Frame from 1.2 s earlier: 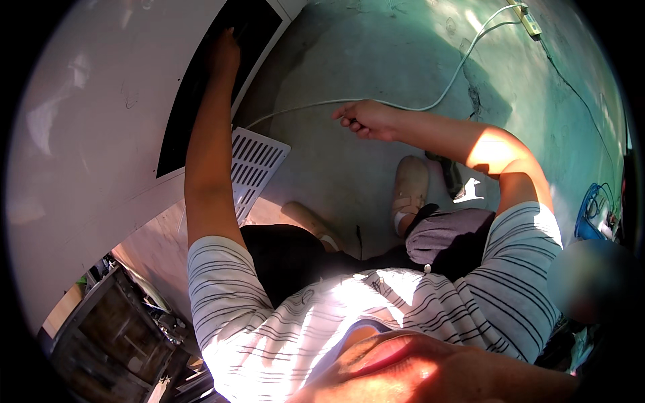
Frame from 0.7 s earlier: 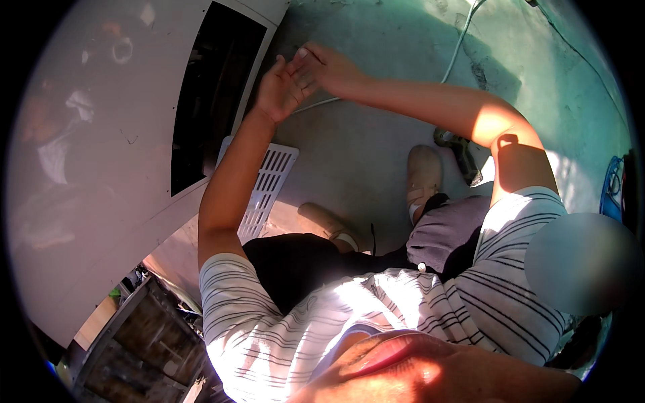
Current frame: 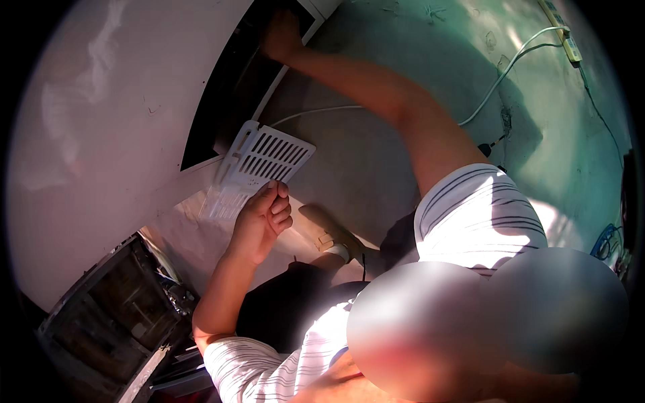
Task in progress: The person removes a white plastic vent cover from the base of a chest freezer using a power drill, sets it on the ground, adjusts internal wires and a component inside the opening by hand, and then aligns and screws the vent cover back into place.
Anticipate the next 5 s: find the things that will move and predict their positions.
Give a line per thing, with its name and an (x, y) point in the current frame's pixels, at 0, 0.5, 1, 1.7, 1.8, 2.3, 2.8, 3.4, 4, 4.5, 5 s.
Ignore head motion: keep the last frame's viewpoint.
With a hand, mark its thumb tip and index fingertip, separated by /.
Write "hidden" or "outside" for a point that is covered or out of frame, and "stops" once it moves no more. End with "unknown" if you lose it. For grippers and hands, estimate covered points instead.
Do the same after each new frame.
small metal screws: hidden (212, 241) (201, 241) (193, 247) (193, 250) (195, 248) (198, 241) (199, 241) (203, 242) (203, 251) hidden
left hand: (271, 184)/(277, 197) (211, 246)/(222, 250) (200, 245)/(211, 247) (192, 253)/(203, 254) (192, 256)/(203, 257) (194, 253)/(206, 253) (197, 245)/(208, 247) (198, 246)/(209, 246) (203, 247)/(214, 248) (203, 255)/(213, 256) (202, 284)/(209, 283)
right hand: (261, 23)/(273, 11) (269, 17)/(274, 17) (273, 11)/(281, 12) (248, 75)/(247, 68) (233, 72)/(231, 69) (223, 79)/(221, 73) (220, 62)/(221, 75) (211, 88)/(211, 81) (217, 79)/(214, 85) (223, 115)/(219, 116) (210, 121)/(206, 115)

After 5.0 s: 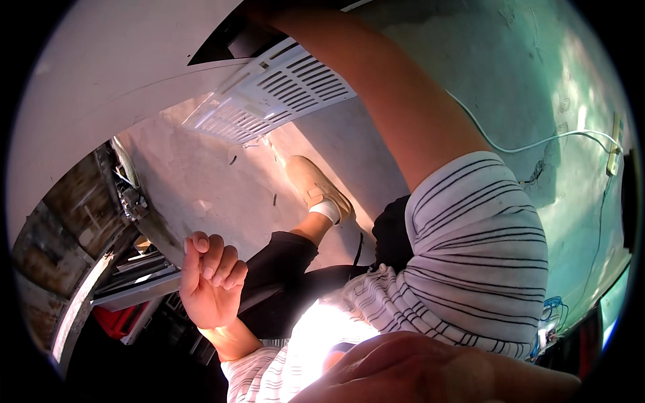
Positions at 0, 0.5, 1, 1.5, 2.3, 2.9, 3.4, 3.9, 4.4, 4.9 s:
left hand: (185, 243)/(199, 250) (192, 236)/(207, 239) (198, 228)/(216, 229) unknown
right hand: (241, 14)/(236, 7) (237, 13)/(234, 7) (234, 13)/(234, 7) (229, 14)/(231, 8) (229, 8)/(236, 2) (326, 41)/(318, 29) (456, 314)/(478, 267) (449, 329)/(447, 317) outside unknown

